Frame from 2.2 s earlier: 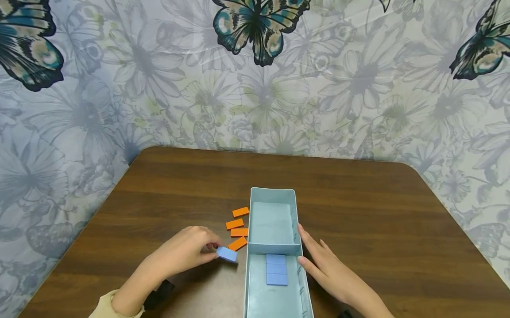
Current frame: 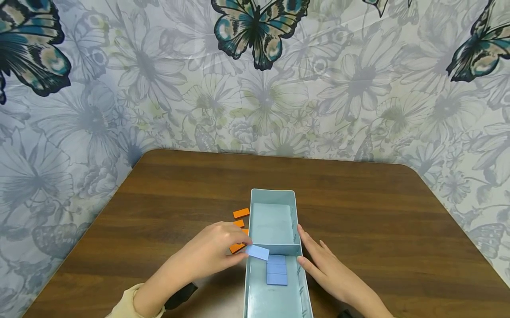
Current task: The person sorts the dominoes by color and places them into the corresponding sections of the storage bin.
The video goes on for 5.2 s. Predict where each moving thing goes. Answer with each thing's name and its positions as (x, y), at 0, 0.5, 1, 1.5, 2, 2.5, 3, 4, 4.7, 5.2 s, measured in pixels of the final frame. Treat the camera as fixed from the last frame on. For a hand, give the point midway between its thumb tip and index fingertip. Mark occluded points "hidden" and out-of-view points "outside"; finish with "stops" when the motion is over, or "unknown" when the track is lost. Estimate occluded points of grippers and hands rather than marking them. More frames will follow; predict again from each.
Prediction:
blue domino: (257, 253) (268, 262) (276, 267) (280, 273) (281, 287) (277, 294) (278, 293) stops
left hand: (248, 254) (258, 263) (267, 269) (271, 277) (271, 292) (268, 297) (269, 294) (270, 296) (278, 299) (279, 297)

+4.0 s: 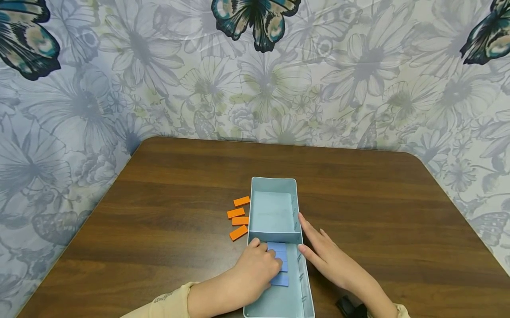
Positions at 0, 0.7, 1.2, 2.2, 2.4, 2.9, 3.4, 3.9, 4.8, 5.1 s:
orange domino: (238, 232) (238, 232) (238, 232) (238, 232) (238, 232) (238, 232) (238, 232) (239, 233) (236, 228) (232, 221)
left hand: (271, 283) (279, 286) (280, 283) (276, 257) (267, 245) (241, 224) (232, 233) (233, 238) (227, 230) (224, 225)

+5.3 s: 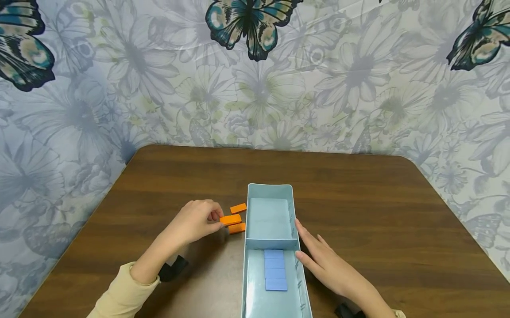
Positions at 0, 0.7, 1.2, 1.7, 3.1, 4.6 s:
orange domino: (231, 220) (264, 206) (278, 217) (282, 225) (283, 227) (283, 229)
left hand: (221, 224) (257, 210) (269, 220) (275, 226) (278, 231) (281, 233)

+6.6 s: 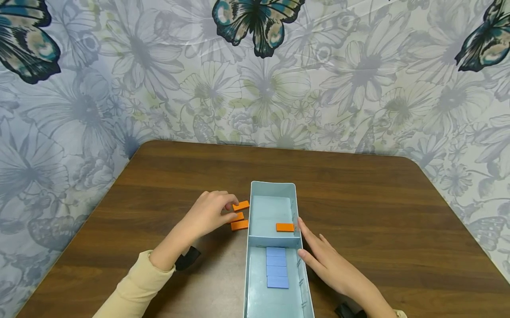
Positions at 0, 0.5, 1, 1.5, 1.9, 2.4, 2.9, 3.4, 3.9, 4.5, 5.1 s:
orange domino: (237, 216) (237, 216) (235, 216) (233, 215) (225, 213) (227, 203) (232, 200) (261, 199) (278, 210) (280, 213) (280, 218)
left hand: (237, 213) (227, 220) (229, 221) (226, 221) (217, 217) (218, 209) (223, 205) (252, 202) (271, 212) (273, 215) (273, 220)

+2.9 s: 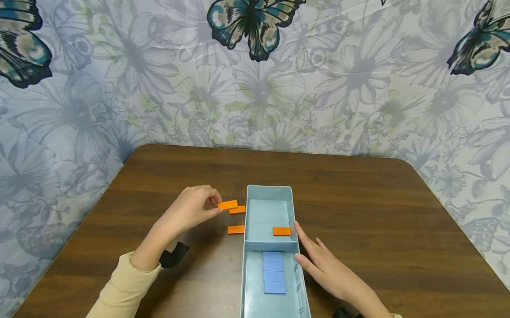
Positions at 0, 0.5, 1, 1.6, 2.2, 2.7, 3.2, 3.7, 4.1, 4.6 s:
orange domino: (228, 205) (258, 203) (274, 214) (277, 218) (277, 222) (278, 223) stops
left hand: (219, 210) (248, 207) (267, 216) (269, 220) (269, 224) (271, 226) (267, 222) (276, 222) stops

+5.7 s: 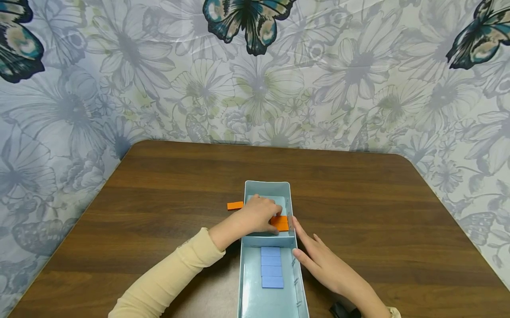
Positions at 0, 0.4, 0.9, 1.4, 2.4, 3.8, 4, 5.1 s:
orange domino: (280, 220) (280, 222) (278, 223) (279, 230) stops
left hand: (278, 228) (278, 228) (275, 230) (275, 234) (278, 233) (253, 202) (241, 199) (227, 225)

